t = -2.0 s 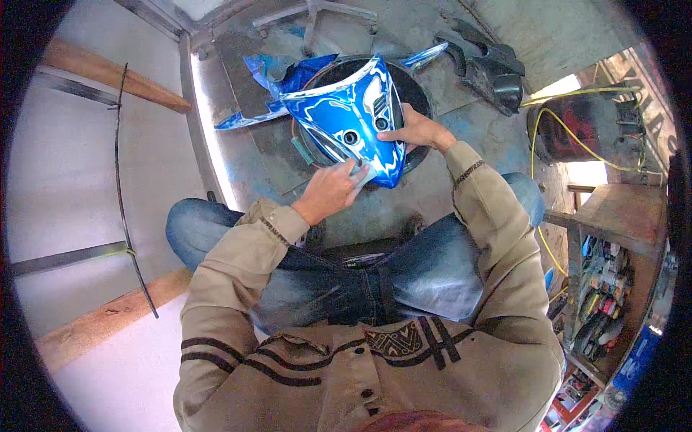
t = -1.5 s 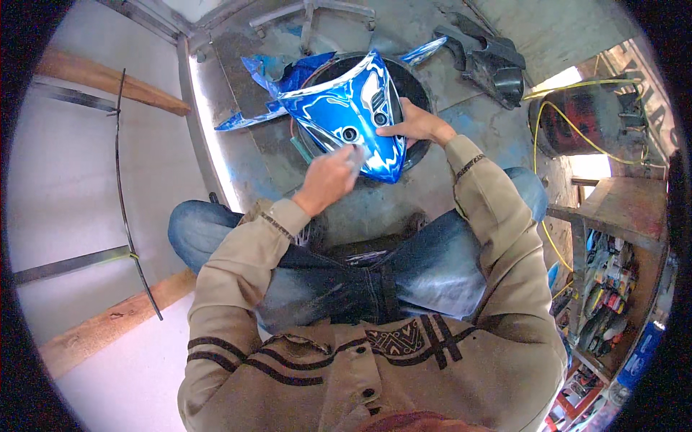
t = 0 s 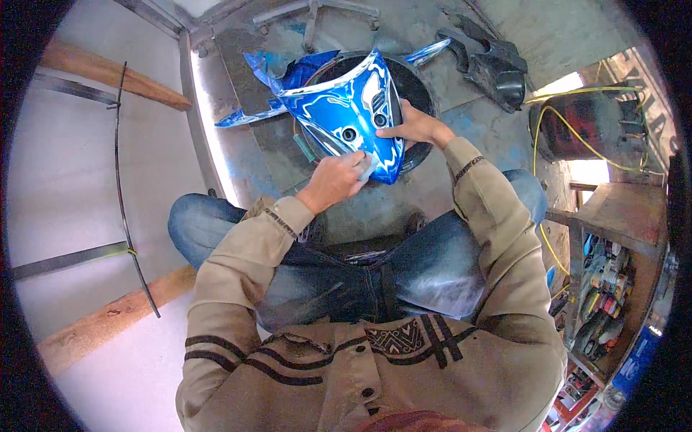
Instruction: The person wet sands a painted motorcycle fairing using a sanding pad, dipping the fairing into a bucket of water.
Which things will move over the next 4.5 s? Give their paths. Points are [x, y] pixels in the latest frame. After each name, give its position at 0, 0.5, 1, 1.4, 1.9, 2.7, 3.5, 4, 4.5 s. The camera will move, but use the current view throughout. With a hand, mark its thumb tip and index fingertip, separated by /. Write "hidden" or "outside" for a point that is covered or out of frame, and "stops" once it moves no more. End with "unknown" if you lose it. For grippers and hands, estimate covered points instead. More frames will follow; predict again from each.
blue and white motorcycle front fairing: [353, 112] [353, 113] [353, 113] [355, 111] [353, 111] [359, 108] [365, 109] [390, 104] [389, 105]
round sanding pad: [365, 167] [364, 159] [361, 151] [362, 159] [362, 143] [336, 111] [294, 103] [286, 100] [298, 101]
left hand: [365, 174]/[372, 157] [359, 161]/[366, 144] [362, 158]/[365, 144] [360, 163]/[365, 149] [362, 150]/[365, 135] [341, 107]/[342, 102] [294, 87]/[297, 82] [295, 89]/[296, 88] [302, 94]/[303, 91]
right hand: [376, 131]/[390, 103] [378, 130]/[392, 102] [378, 131]/[393, 100] [377, 131]/[396, 101] [377, 131]/[394, 101] [377, 98]/[400, 72] [358, 87]/[374, 69] [403, 80]/[410, 95] [405, 85]/[406, 99]

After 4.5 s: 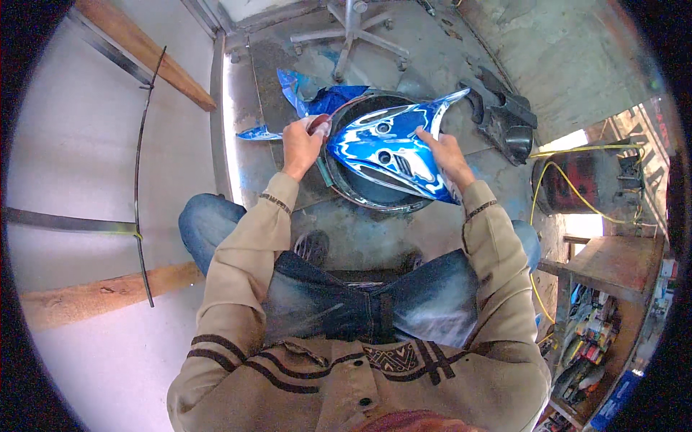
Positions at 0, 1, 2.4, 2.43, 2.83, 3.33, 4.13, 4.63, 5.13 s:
blue and white motorcycle front fairing: [402, 146] [395, 152] stops
round sanding pad: [320, 127] [358, 150] [364, 162] [361, 160] [365, 165] [365, 163] stops
left hand: [325, 122]/[326, 119] [355, 155]/[369, 147] [357, 167]/[370, 160] [356, 166]/[369, 159] [355, 168]/[372, 159] [355, 166]/[372, 157] [355, 162]/[371, 153] stops
right hand: [420, 129]/[418, 142] [407, 137]/[409, 145] stops

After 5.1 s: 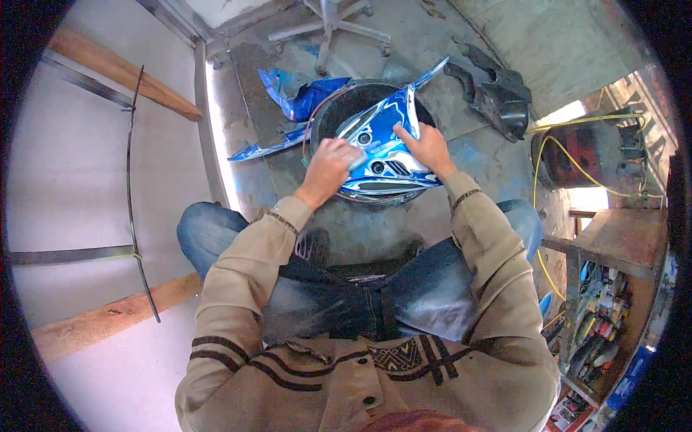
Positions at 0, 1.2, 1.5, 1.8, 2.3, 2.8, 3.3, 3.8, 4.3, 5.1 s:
round sanding pad: [356, 158] [354, 153] [358, 156] [338, 126] [335, 136] [340, 141] [349, 148] [355, 146] [358, 149] [363, 143]
left hand: [348, 161]/[362, 149] [347, 156]/[359, 146] [347, 156]/[362, 148] [341, 123]/[341, 117] [341, 129]/[337, 117] [342, 141]/[341, 134] [352, 152]/[355, 140] [355, 151]/[359, 139] [360, 153]/[365, 139] [360, 150]/[363, 137]

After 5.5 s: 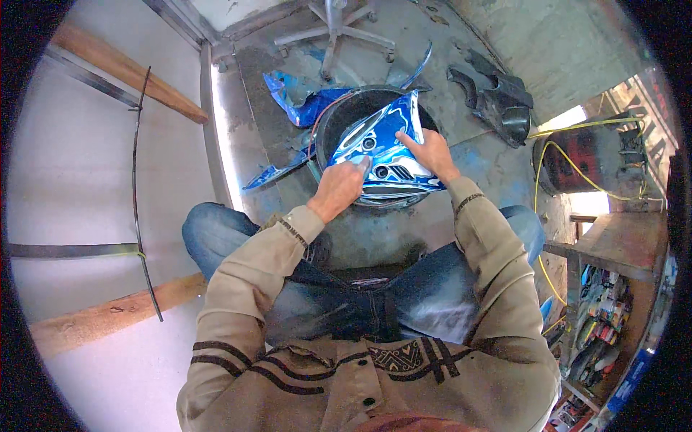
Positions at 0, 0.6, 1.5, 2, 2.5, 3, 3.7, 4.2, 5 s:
round sanding pad: [363, 165] [362, 152] [359, 153] [357, 149] [360, 153] [357, 153] [363, 157] stops

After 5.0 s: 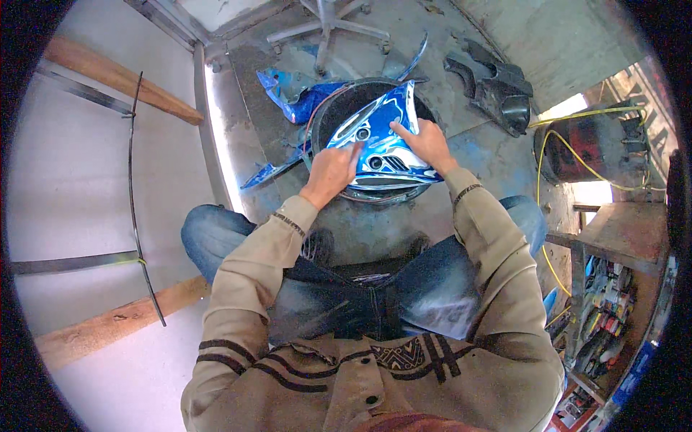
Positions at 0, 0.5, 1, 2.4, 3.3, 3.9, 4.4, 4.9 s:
round sanding pad: [356, 150] [354, 148] [362, 152] [351, 164] [340, 160] [337, 157] stops
left hand: [362, 150]/[360, 144] [357, 147]/[354, 142] [363, 148]/[362, 141] [352, 165]/[348, 158] [343, 161]/[342, 153] [342, 157]/[337, 151] stops

